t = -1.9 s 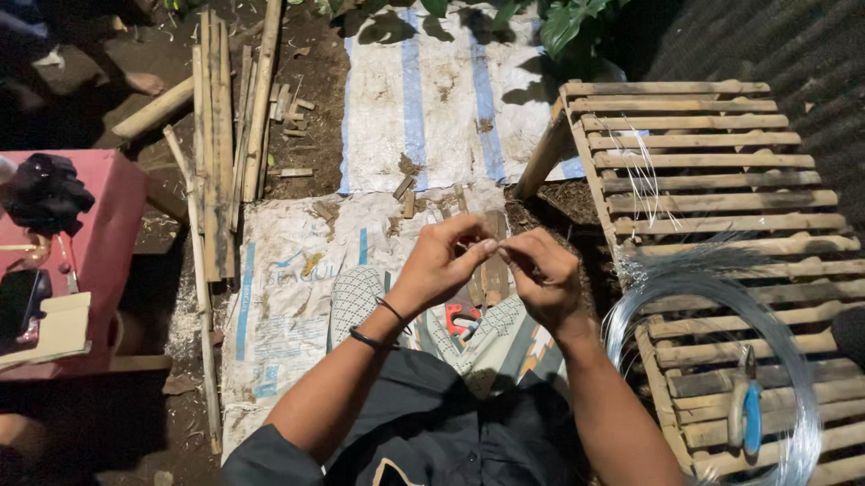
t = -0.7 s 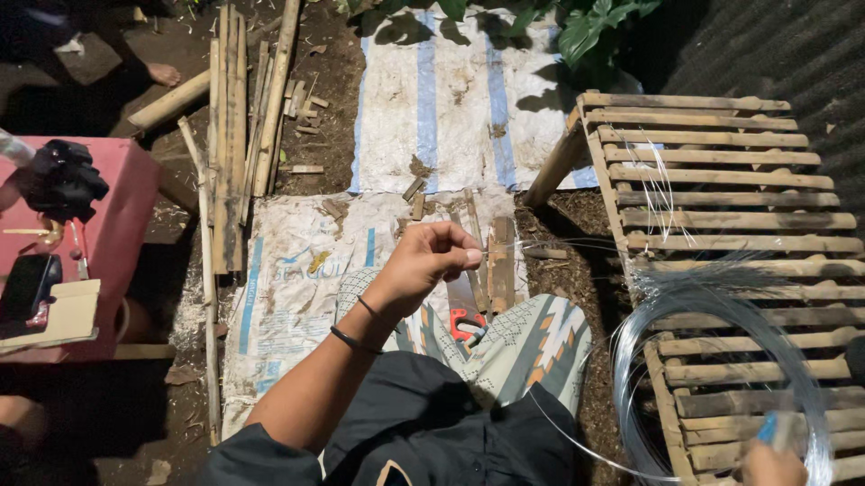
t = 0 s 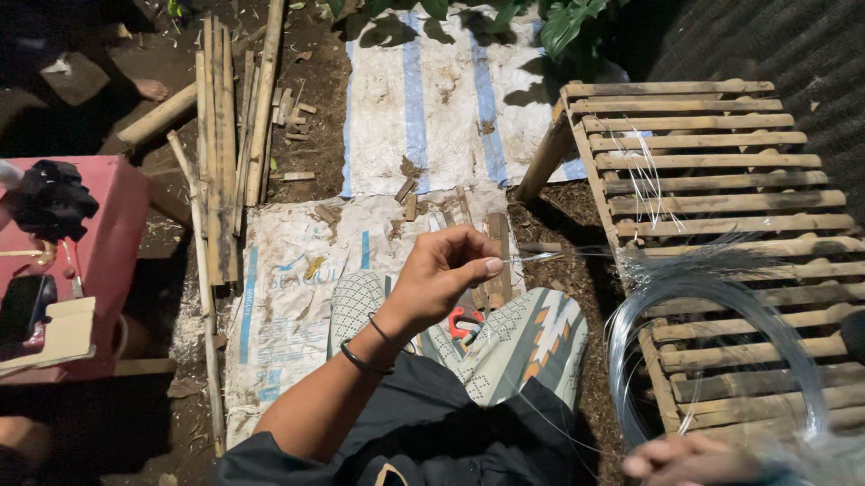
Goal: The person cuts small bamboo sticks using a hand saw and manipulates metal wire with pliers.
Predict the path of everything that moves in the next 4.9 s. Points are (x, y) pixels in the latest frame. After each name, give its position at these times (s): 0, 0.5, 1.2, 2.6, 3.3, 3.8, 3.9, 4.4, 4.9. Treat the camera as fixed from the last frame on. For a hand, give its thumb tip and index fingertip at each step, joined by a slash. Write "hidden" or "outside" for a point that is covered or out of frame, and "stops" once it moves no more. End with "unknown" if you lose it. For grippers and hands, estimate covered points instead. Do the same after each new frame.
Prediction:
pliers with blue and grey handles: (781, 466) (600, 396) (531, 307) (524, 326) (519, 322) (520, 327) (522, 327) (528, 333) (521, 333)
long curved strand of wire: (595, 250) (575, 229) (566, 325) (567, 303) (579, 329) (577, 341) (577, 335) (588, 323) (572, 299)
short piece of wire: (532, 258) (518, 241) (544, 321) (538, 312) (542, 334) (542, 343) (541, 339) hidden hidden
left hand: (497, 263)/(495, 260) (482, 248)/(481, 247) (514, 321)/(514, 316) (507, 312)/(523, 319) (502, 332)/(508, 354) (512, 343)/(513, 365) (514, 343)/(515, 361) (518, 348)/(502, 342) (505, 329)/(498, 316)
right hand: (688, 471)/(668, 442) (554, 424)/(559, 372) (508, 300)/(534, 274) (514, 330)/(499, 312) (499, 340)/(509, 293) (493, 336)/(511, 297) (495, 334)/(512, 301) (493, 338)/(509, 309) (495, 356)/(490, 346)

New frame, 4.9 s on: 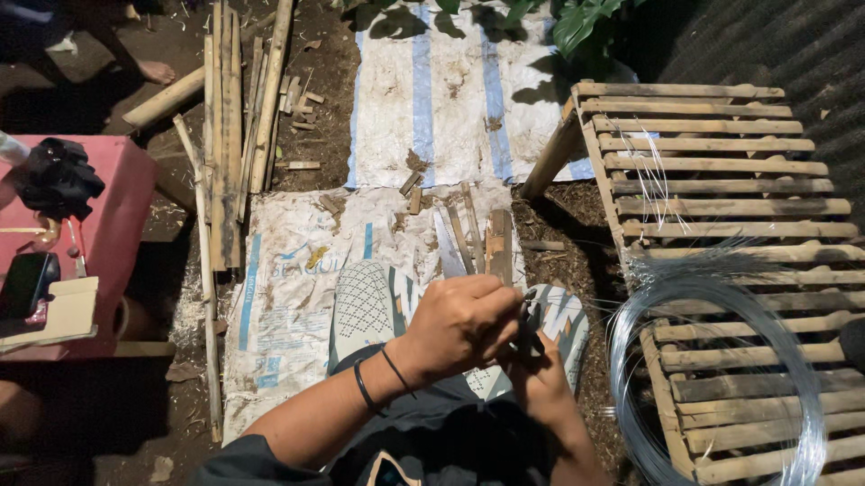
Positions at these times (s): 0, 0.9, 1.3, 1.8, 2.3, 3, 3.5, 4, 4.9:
pliers with blue and grey handles: (528, 328) (520, 322) (526, 431) (756, 399) (749, 407) (739, 421) stops
long curved strand of wire: (581, 296) (583, 290) (576, 301) hidden hidden hidden hidden (528, 309) (597, 428)
short piece of wire: hidden hidden hidden hidden hidden hidden hidden (510, 276) (578, 295)
left hand: (516, 323)/(509, 309) (511, 299)/(499, 292) (399, 166)/(413, 172) (418, 171)/(426, 153) (499, 226)/(505, 215) (515, 268)/(518, 262) (514, 271)/(515, 265) (491, 226)/(486, 224) (530, 200)/(523, 200)
right hand: (502, 350)/(496, 340) (501, 337)/(500, 332) (537, 476)/(525, 432) (731, 405)/(768, 406) (746, 389)/(767, 374) (519, 299)/(509, 299) (514, 302)/(504, 298) (533, 317)/(523, 308) (630, 386)/(621, 375)

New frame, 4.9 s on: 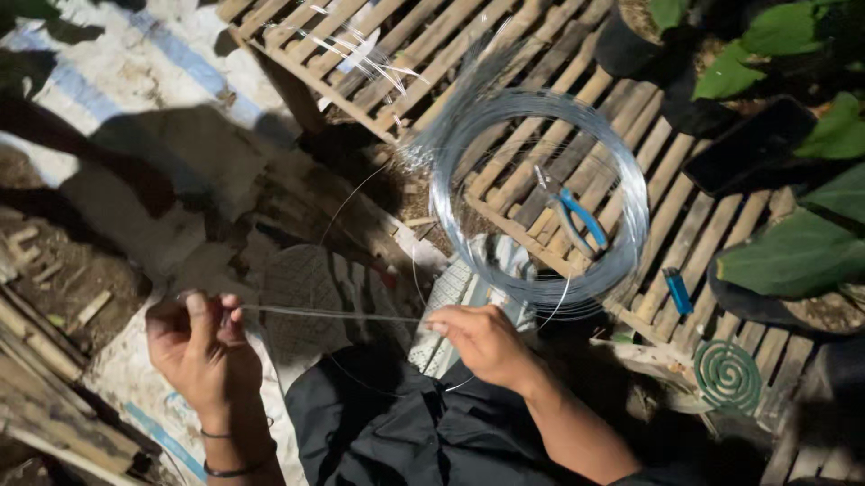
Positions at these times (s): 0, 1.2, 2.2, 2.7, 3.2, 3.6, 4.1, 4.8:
pliers with blue and grey handles: (569, 211) (569, 211) (546, 231) (603, 246) (488, 302) (476, 277) (457, 281) (352, 323)
long curved strand of wire: (453, 385) (497, 365) (483, 355) (475, 342) (489, 258) (438, 384) (434, 381) (296, 231)
short piece of wire: (331, 315) (527, 288) hidden hidden hidden hidden hidden hidden
left hand: (189, 297)/(185, 303) (518, 296)/(526, 280) (438, 247)/(450, 244) (450, 235)/(461, 230) (436, 237)/(447, 235) (438, 263)/(447, 263) (419, 275)/(433, 275) (308, 342)/(318, 339)
right hand: (441, 327)/(431, 323) (542, 298)/(537, 288) (551, 261)/(567, 234) (586, 258)/(600, 250) (477, 327)/(469, 312) (462, 307)/(463, 274) (446, 301)/(442, 281) (362, 351)/(348, 334)

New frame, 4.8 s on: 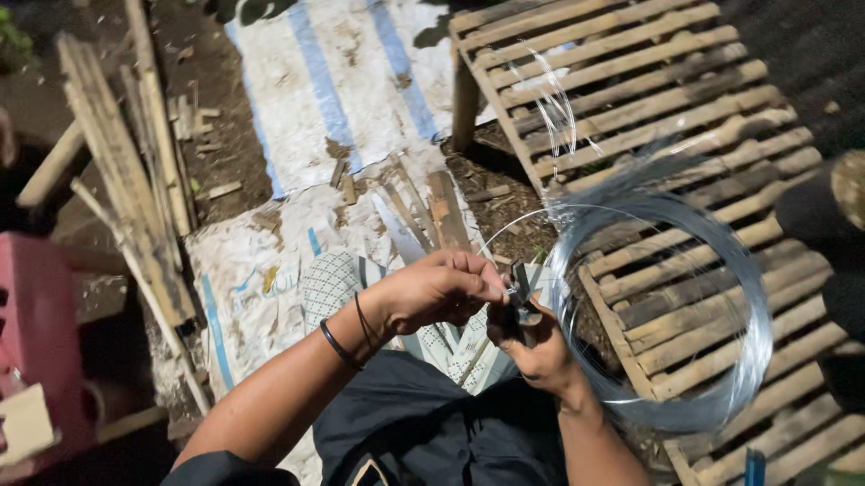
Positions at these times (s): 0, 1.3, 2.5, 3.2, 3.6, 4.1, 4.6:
pliers with blue and grey handles: (519, 304) (444, 384) (640, 379) stops
long curved strand of wire: (595, 208) (467, 277) (419, 338) stops
left hand: (493, 290)/(499, 295) (406, 349)/(442, 323) (372, 331)/(396, 309) (356, 354)/(367, 353) (420, 414)/(440, 412) (393, 348)/(395, 297) (376, 302)/(379, 305)
right hand: (495, 330)/(493, 310) (459, 421)/(442, 366) (429, 326)/(414, 287) (439, 296)/(430, 287) (426, 339)/(404, 321) (423, 341)/(415, 350) (397, 388)/(394, 391)

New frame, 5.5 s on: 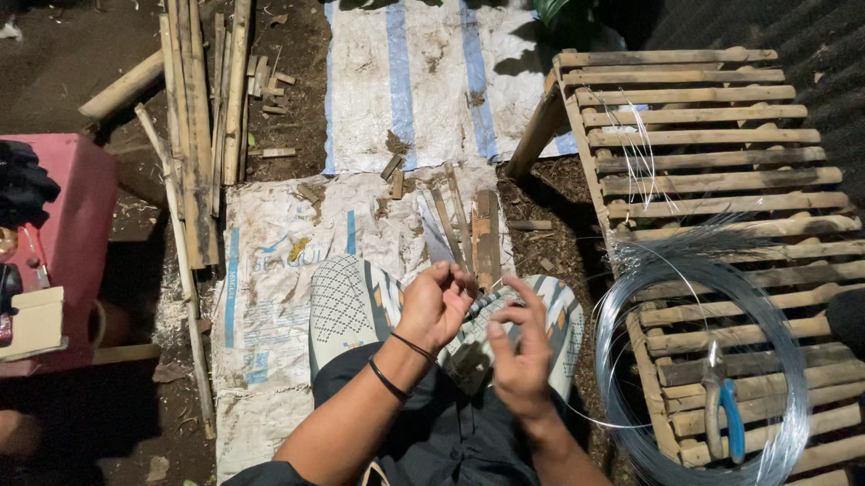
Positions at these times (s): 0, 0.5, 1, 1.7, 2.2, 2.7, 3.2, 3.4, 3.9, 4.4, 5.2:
long curved strand of wire: (683, 281) (683, 281) (683, 281) (647, 254) (681, 288) (725, 305) (674, 275) (690, 246) (711, 231) (707, 310) (673, 191)
short piece of wire: (435, 236) (396, 278) (401, 293) (409, 329) (424, 337) (452, 329) (468, 305) (475, 294) (495, 262) (500, 274) (497, 274)
short piece of wire: (501, 281) (657, 149) (642, 145) hidden hidden hidden hidden hidden hidden hidden hidden
left hand: (444, 262)/(448, 268) (380, 294)/(388, 283) (391, 313)/(397, 310) (405, 334)/(411, 330) (417, 334)/(423, 332) (446, 325)/(450, 328) (479, 321)/(478, 314) (474, 288)/(475, 285) (469, 269)/(476, 240) (481, 282)/(485, 250) (488, 267)/(480, 260)
right hand: (493, 312)/(498, 314) (662, 175)/(671, 150) (616, 199)/(620, 195) (618, 242)/(627, 240) (581, 260)/(594, 261) (477, 345)/(494, 337) (502, 317)/(502, 294) (467, 317)/(484, 285) (513, 284)/(521, 271) (515, 283)/(516, 271) (493, 290)/(501, 268)

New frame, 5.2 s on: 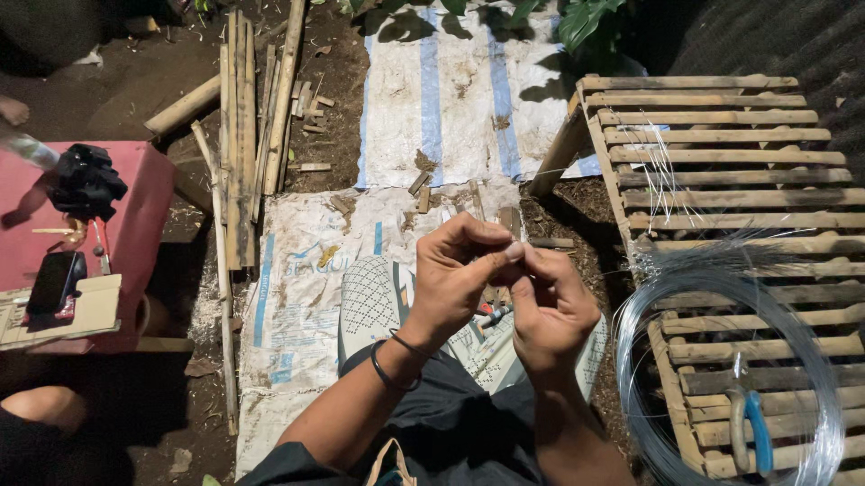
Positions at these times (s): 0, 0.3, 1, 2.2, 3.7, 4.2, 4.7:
long curved strand of wire: (669, 151) (682, 178) (704, 155) (647, 171) (619, 184) (590, 224) (641, 248)
left hand: (510, 253)/(503, 246) (519, 242)/(511, 237) (514, 276)/(515, 263) (510, 274)/(502, 261) (502, 299)/(496, 288) (506, 317)/(511, 305) (499, 284)/(498, 284)
right hand: (515, 273)/(522, 253) (530, 253)/(532, 246) (529, 278)/(526, 273) (521, 289)/(519, 285) (517, 297)/(518, 302) (527, 304)/(511, 287) (515, 296)/(514, 295)

